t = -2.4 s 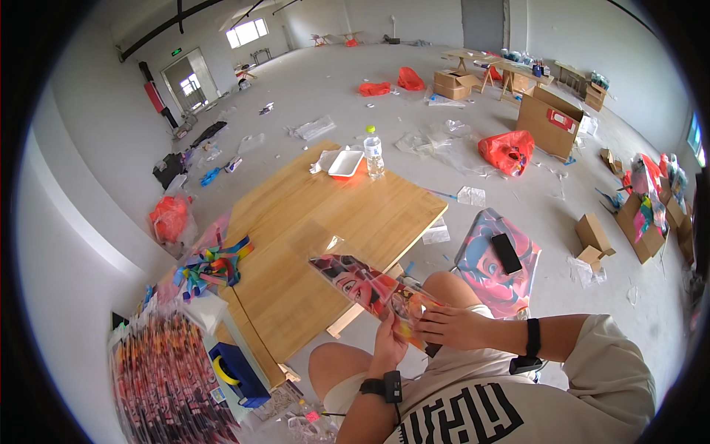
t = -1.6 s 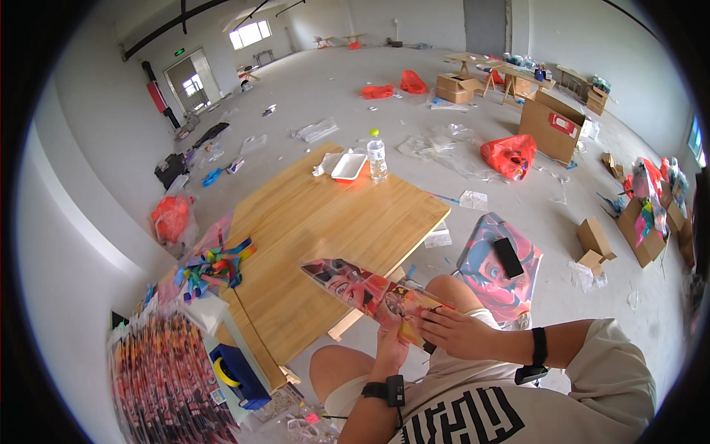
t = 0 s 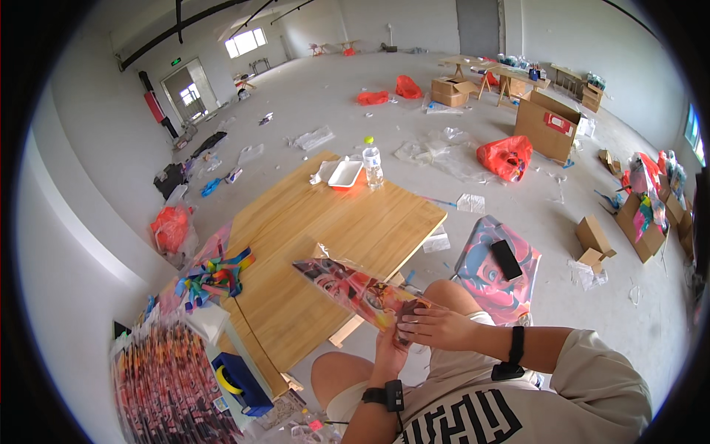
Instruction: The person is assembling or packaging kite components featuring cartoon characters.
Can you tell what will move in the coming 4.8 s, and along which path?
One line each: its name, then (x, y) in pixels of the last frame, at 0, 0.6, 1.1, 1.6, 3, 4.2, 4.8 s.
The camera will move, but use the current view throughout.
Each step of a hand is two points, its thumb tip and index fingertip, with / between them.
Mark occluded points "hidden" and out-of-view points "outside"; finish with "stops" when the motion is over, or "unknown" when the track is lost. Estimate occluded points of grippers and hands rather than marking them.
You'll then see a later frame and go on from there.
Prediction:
folded cartoon kite in clear plastic sleeve: (362, 294) (353, 297) (320, 285) (324, 282) hidden hidden hidden
left hand: (392, 323)/(396, 312) (382, 321)/(385, 314) (351, 331)/(353, 326) (354, 333)/(357, 325) (340, 325)/(339, 322) (336, 328)/(339, 322) (334, 319)/(350, 313)
right hand: (424, 338)/(405, 332) (445, 340)/(426, 337) unknown

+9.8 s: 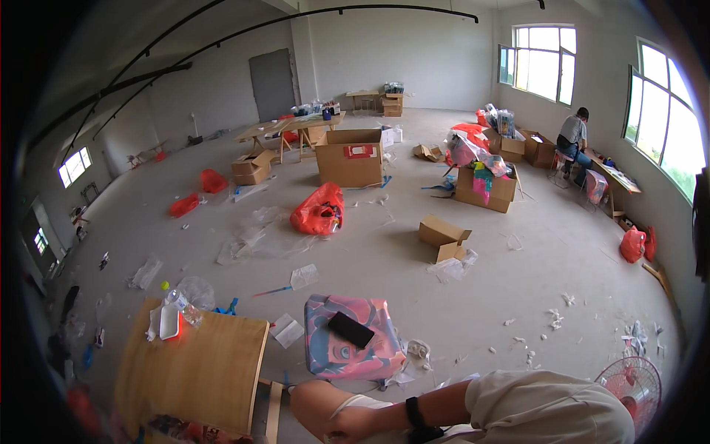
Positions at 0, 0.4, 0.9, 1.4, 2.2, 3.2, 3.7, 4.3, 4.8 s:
right hand: (337, 443)/(337, 438) (338, 442)/(335, 437) (338, 441)/(336, 436) (337, 442)/(338, 437) (336, 442)/(335, 437) (342, 438)/(342, 433) (342, 438)/(345, 431) (345, 432)/(346, 426) (345, 431)/(346, 425)

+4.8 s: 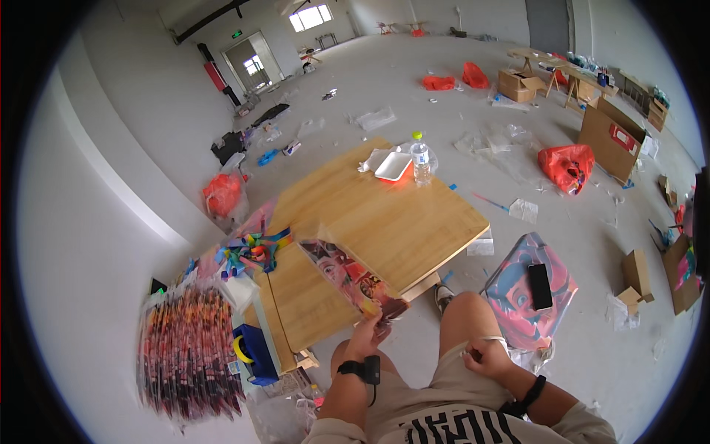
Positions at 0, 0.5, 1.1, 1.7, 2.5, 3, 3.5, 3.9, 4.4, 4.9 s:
folded cartoon kite in clear plastic sleeve: (354, 276) (354, 277) (356, 287) (362, 282) (349, 299) (387, 323) (421, 353) (413, 353) (414, 342) (361, 295)
left hand: (377, 311)/(381, 311) (374, 308)/(379, 306) (373, 318)/(378, 314) (378, 305)/(378, 297) (412, 309)/(409, 301) (422, 328)/(427, 318) (373, 328)/(410, 307) (389, 340)/(423, 327) (390, 331)/(392, 329) (334, 289)/(335, 291)
right hand: (465, 359)/(471, 356) (464, 360)/(470, 356) (464, 360)/(470, 356) (463, 359)/(469, 356) (490, 329)/(483, 330) (475, 325)/(469, 323) (532, 349)/(526, 345) (485, 340)/(479, 343) (571, 326)/(556, 320) (531, 329)/(520, 333)

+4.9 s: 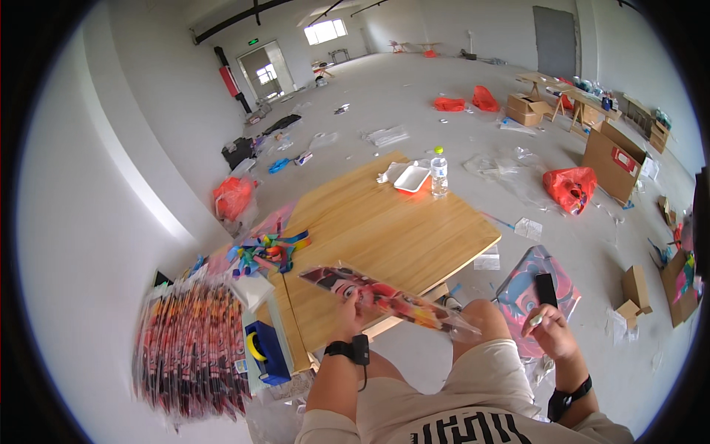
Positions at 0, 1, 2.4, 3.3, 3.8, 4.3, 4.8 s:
folded cartoon kite in clear plastic sleeve: (379, 296) (369, 279) (365, 282) (365, 282) (368, 281) (376, 293) (410, 269)
left hand: (350, 292)/(352, 294) (380, 289)/(371, 271) (318, 345)/(316, 342) (301, 333)/(291, 325) (385, 331)/(388, 333) (396, 341)/(394, 328) (411, 375)/(402, 341)
right hand: (546, 317)/(536, 322) (474, 342)/(469, 346) (448, 344)/(439, 347) (441, 346)/(432, 350) (439, 346)/(431, 351) (477, 312)/(462, 321) (443, 308)/(433, 307)

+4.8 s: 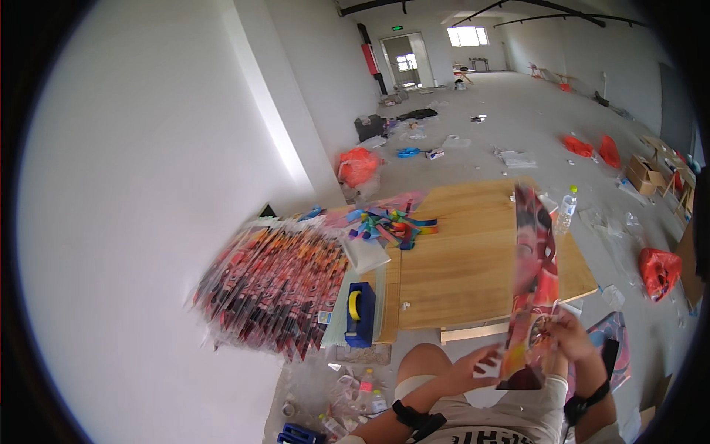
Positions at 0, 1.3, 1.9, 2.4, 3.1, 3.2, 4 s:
folded cartoon kite in clear plastic sleeve: (535, 283) (264, 286) (246, 277) (243, 279) (239, 265) (242, 264) (253, 266)
left hand: (494, 378)/(500, 345) (262, 309)/(271, 301) (248, 290)/(259, 283) (239, 298)/(245, 290) (227, 279)/(233, 274) (226, 278)/(232, 274) (239, 287)/(248, 280)
right hand: (546, 327)/(539, 324) (503, 348)/(499, 348) (525, 362)/(519, 366) (522, 364)/(514, 365) (509, 367)/(503, 368) (510, 367)/(503, 368) (504, 369)/(496, 370)

